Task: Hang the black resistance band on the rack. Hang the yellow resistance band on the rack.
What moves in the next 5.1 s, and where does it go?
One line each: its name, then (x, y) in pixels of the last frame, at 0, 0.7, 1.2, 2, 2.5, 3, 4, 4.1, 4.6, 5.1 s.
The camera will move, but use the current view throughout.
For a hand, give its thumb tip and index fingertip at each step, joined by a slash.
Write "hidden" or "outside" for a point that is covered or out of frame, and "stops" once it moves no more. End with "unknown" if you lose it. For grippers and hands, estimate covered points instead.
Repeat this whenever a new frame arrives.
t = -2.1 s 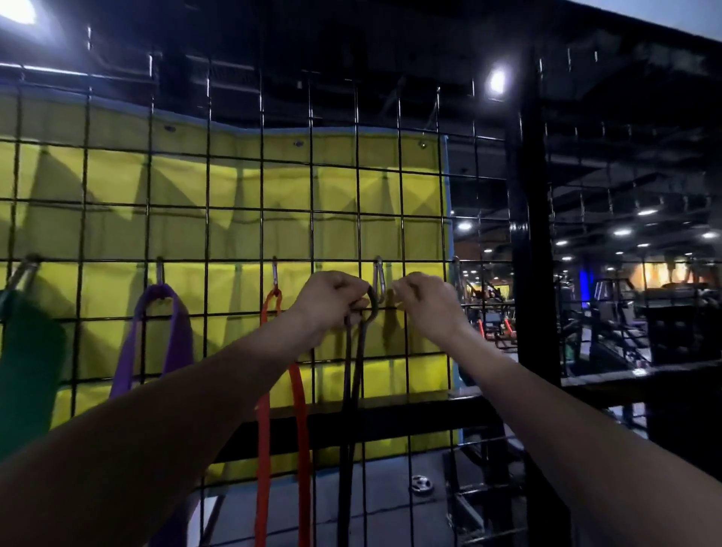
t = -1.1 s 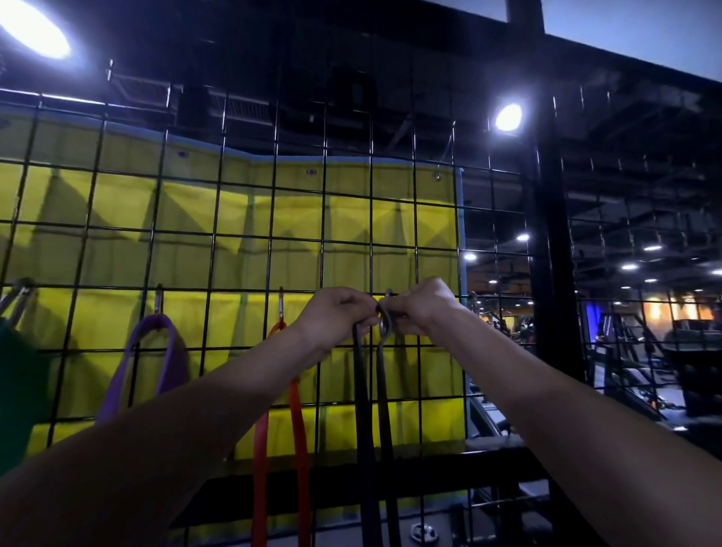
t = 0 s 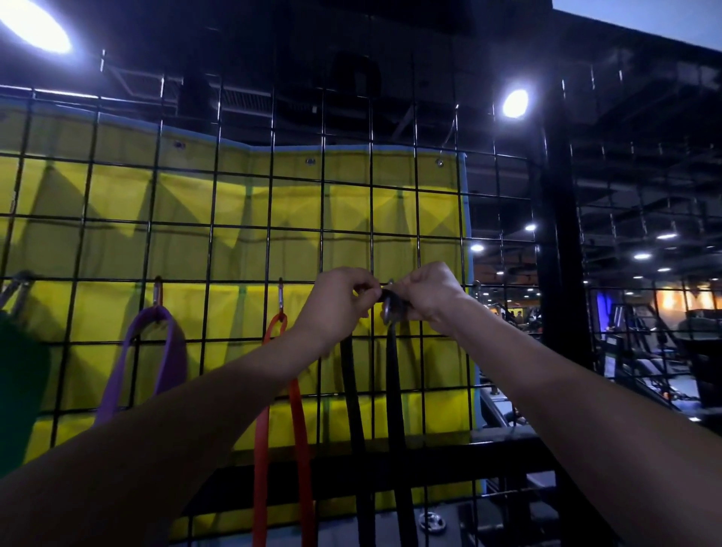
black resistance band: (354, 417) (351, 432) (379, 466) (391, 498) outside outside outside stops
left hand: (377, 286)/(380, 289) (382, 327)/(383, 331) (387, 345)/(383, 319) (389, 397)/(381, 353) (372, 440)/(375, 389) (388, 483)/(382, 416) unknown
right hand: (384, 286)/(389, 292) (386, 292)/(392, 297) (405, 334)/(410, 325) (408, 380)/(408, 338) (447, 439)/(430, 379) (418, 494)/(432, 419) unknown

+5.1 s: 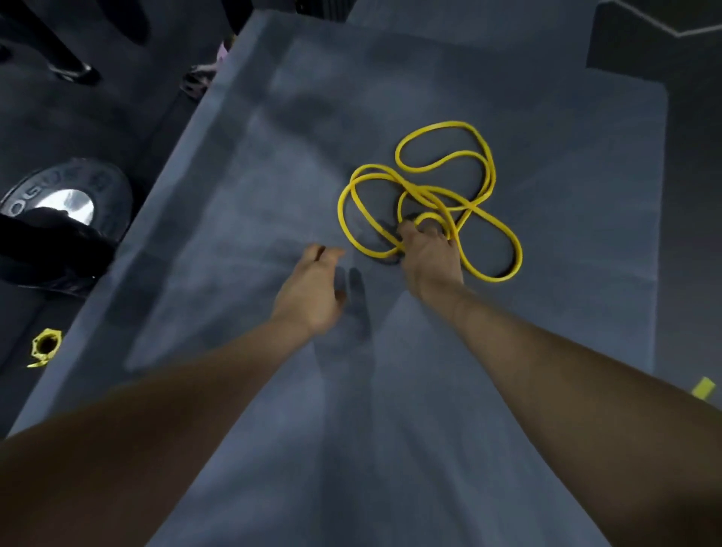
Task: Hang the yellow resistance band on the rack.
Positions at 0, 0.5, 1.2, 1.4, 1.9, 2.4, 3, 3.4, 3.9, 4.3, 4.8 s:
left hand: (340, 288)/(342, 250) (248, 253)/(242, 176) unknown
right hand: (415, 254)/(404, 228) (265, 221)/(261, 220) unknown

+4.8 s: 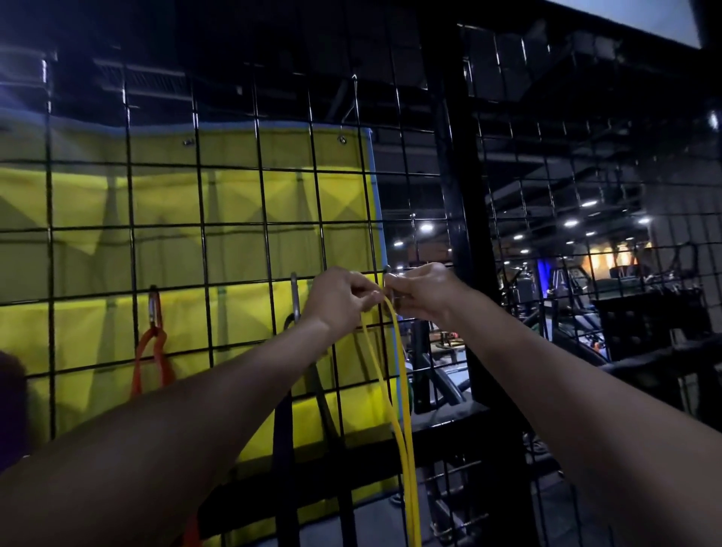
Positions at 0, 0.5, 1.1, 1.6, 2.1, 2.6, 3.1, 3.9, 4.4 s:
yellow resistance band: (400, 417) (399, 413) (396, 403) (398, 429) (425, 492) outside outside outside outside
left hand: (383, 292)/(383, 289) (385, 284)/(380, 282) (380, 287)/(380, 291) (381, 312)/(379, 309) (402, 386)/(395, 367) (424, 455)/(414, 442) outside/(421, 529) outside outside
right hand: (383, 278)/(386, 287) (378, 280)/(381, 288) (377, 279)/(381, 284) (386, 287)/(387, 301) (415, 384)/(411, 378) (460, 427)/(453, 420) (468, 544)/(472, 541) outside outside

